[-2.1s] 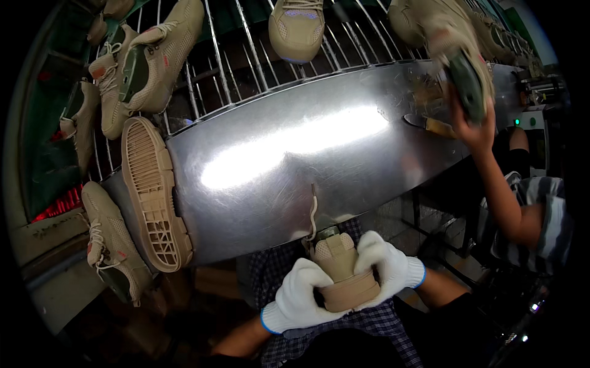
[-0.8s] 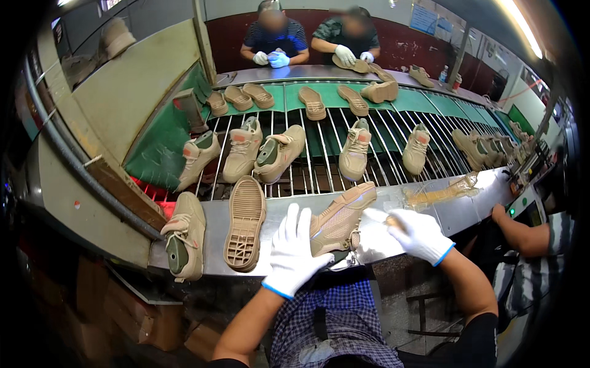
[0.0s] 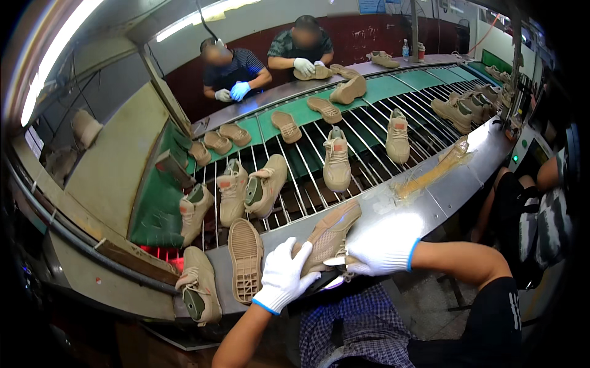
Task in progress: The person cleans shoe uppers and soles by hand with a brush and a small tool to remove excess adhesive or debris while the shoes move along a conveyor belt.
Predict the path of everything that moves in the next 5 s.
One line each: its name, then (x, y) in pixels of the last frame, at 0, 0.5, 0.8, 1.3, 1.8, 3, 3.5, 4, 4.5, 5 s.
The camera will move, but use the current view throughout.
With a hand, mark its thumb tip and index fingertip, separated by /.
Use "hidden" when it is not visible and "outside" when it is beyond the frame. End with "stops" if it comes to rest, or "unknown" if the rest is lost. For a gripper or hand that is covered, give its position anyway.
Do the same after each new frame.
beige sneaker with sole: (327, 237) (325, 219) (330, 246) (348, 241) (321, 243) (323, 233) (322, 252) (314, 166) stops
knife with yellow handle: (343, 260) (382, 216) (378, 217) (371, 224) (366, 222) (399, 215) stops
beige laced shoe upper: (199, 285) (199, 285) (199, 285) (199, 285) (199, 285) (199, 285) (199, 285) (199, 285) (203, 271) (361, 300)
left hand: (317, 274)/(304, 242) (359, 222)/(341, 196) (312, 276)/(288, 239) (336, 252)/(331, 220) (362, 238)/(342, 201) (343, 263)/(328, 234) (328, 288)/(331, 261) (209, 319)/(179, 317) (205, 306)/(195, 293) (238, 229)/(225, 227)
right hand: (352, 257)/(361, 247) (379, 228)/(387, 216) (375, 223)/(379, 215) (377, 231)/(388, 225) (363, 237)/(373, 233) (358, 219)/(359, 210) (357, 244)/(338, 247) (310, 201)/(315, 185) (260, 275)/(253, 269) (373, 286)/(359, 289)

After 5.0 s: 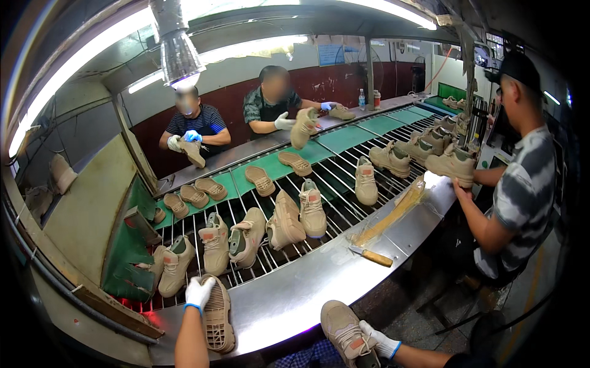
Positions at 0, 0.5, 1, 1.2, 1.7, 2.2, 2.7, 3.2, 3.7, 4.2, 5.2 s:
beige laced shoe upper: (348, 336) (356, 324) (351, 349) (343, 352) (338, 348) (329, 355) (362, 354) (362, 356) (354, 358) outside outside
tan rubber sole: (217, 315) (293, 328) (317, 335) (315, 336) (305, 336) (324, 331) (347, 323) (345, 332) (342, 334) (302, 345) (300, 345)
left hand: (214, 284)/(200, 282) (270, 308)/(266, 288) (330, 346)/(315, 318) (334, 352)/(314, 320) (324, 344)/(309, 315) (315, 335)/(307, 309) (340, 344)/(332, 327) (345, 335)/(352, 322) (332, 356)/(328, 325) (281, 353)/(276, 325) (287, 354)/(284, 328)
right hand: (357, 320)/(343, 327) (364, 302)/(337, 318) (358, 331)/(336, 344) (352, 335)/(333, 347) (348, 331)/(332, 341) (327, 330)/(321, 311) (354, 342)/(342, 311) (359, 340)/(352, 311) (351, 341)/(339, 309) outside/(296, 325) (318, 360)/(303, 335)

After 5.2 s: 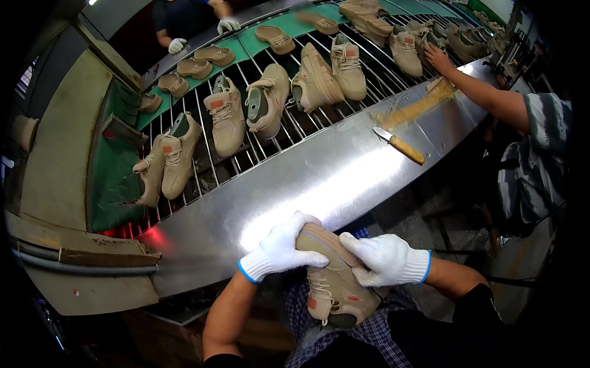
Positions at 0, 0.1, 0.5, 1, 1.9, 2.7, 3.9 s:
beige laced shoe upper: (336, 283) (334, 282) (336, 282) (325, 290) (337, 278) (341, 252) (261, 235)
tan rubber sole: (334, 244) (332, 241) (344, 246) (331, 247) (378, 267) (365, 283) (263, 195)
left hand: (324, 262)/(318, 223) (324, 260)/(317, 222) (297, 215)/(305, 209) (282, 242)/(298, 227) (331, 269)/(326, 247) (368, 298)/(341, 280) (258, 264)/(203, 212)
right hand: (358, 268)/(343, 234) (361, 274)/(344, 241) (344, 246)/(336, 223) (340, 317)/(334, 242) (398, 256)/(388, 233) (365, 296)/(369, 264) (328, 175)/(316, 150)

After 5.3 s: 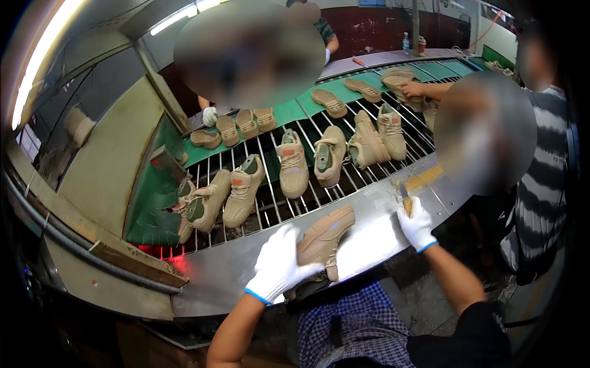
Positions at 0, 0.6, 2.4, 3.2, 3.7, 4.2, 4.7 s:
knife with yellow handle: (406, 200) (362, 225) (404, 197) stops
beige laced shoe upper: (321, 247) (320, 257) (285, 259) (425, 122) (412, 124) stops
tan rubber sole: (323, 228) (303, 244) (280, 243) (438, 123) (432, 121) (427, 119) (422, 117)
tan rubber sole: (329, 102) (329, 102) (329, 102) (329, 102) (325, 102) (305, 111) (263, 240)
tan rubber sole: (362, 89) (362, 89) (362, 89) (362, 89) (357, 87) (355, 94) (308, 191)
left hand: (321, 267)/(298, 227) (289, 284)/(266, 255) (316, 286)/(312, 265) (336, 138)/(333, 119) (342, 123)/(337, 113) (319, 128)/(309, 116) (301, 272)/(293, 261)
right hand: (390, 210)/(400, 204) (363, 233)/(363, 225) (310, 247)/(309, 238) (446, 134)/(444, 127) (371, 105)/(368, 96) (360, 100)/(361, 100) (349, 214)/(343, 214)

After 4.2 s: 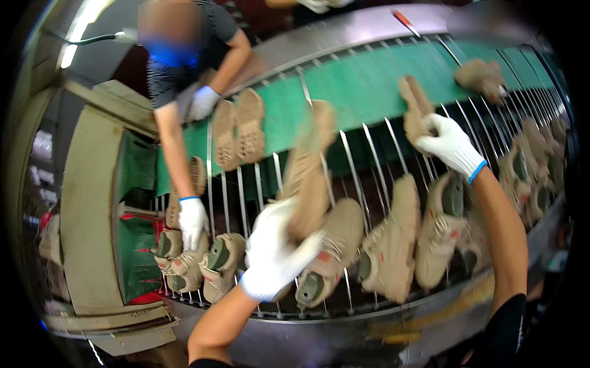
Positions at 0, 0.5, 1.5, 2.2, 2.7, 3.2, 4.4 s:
tan rubber sole: (502, 234) (499, 222) stops
tan rubber sole: (307, 170) (241, 328) (246, 330) (246, 330) (246, 330) (251, 331) (205, 338)
tan rubber sole: (418, 112) (280, 323) (290, 319) (290, 319) (290, 319) (290, 319) (280, 351)
beige laced shoe upper: (441, 230) (441, 230) (439, 224) (235, 289) (185, 339) (177, 338) (177, 338)
beige laced shoe upper: (514, 182) (514, 182) (521, 285) outside outside outside outside
left hand: (319, 236)/(305, 210) outside/(258, 365) (456, 210)/(437, 183) (194, 297)/(206, 289) (189, 347)/(176, 338) outside (267, 345)/(271, 332)
right hand: (423, 144)/(424, 136) (312, 362)/(311, 352) (526, 301)/(521, 274) outside outside outside/(294, 354) outside/(328, 360)

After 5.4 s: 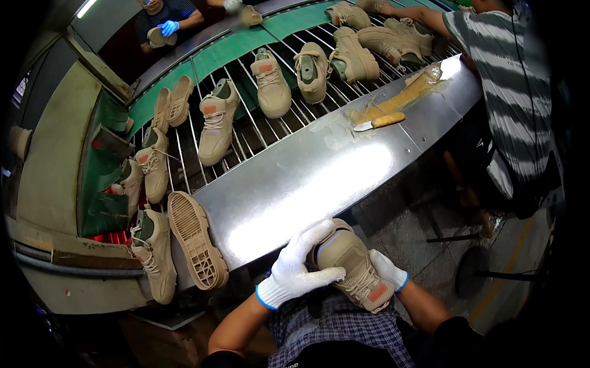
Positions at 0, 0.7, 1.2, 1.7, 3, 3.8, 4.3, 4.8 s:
tan rubber sole: (323, 244) (322, 197) (305, 234) (332, 242) (280, 256) (280, 246) (307, 275) (301, 260)
beige laced shoe upper: (353, 269) (340, 251) (328, 283) (354, 267) (310, 268) (290, 293) (286, 292) (291, 299)
left hand: (339, 275)/(327, 224) (336, 246)/(301, 172) (323, 262)/(304, 208) (325, 283)/(312, 244) (299, 294)/(253, 243) (246, 235)/(266, 231) (256, 233)/(264, 233) (276, 236)/(276, 237)
right hand: (367, 250)/(346, 260) (362, 236)/(334, 234) (326, 261)/(310, 223) (356, 228)/(342, 190) (319, 216)/(300, 213) (298, 256)/(287, 238) (283, 253)/(285, 241) (302, 268)/(290, 242)

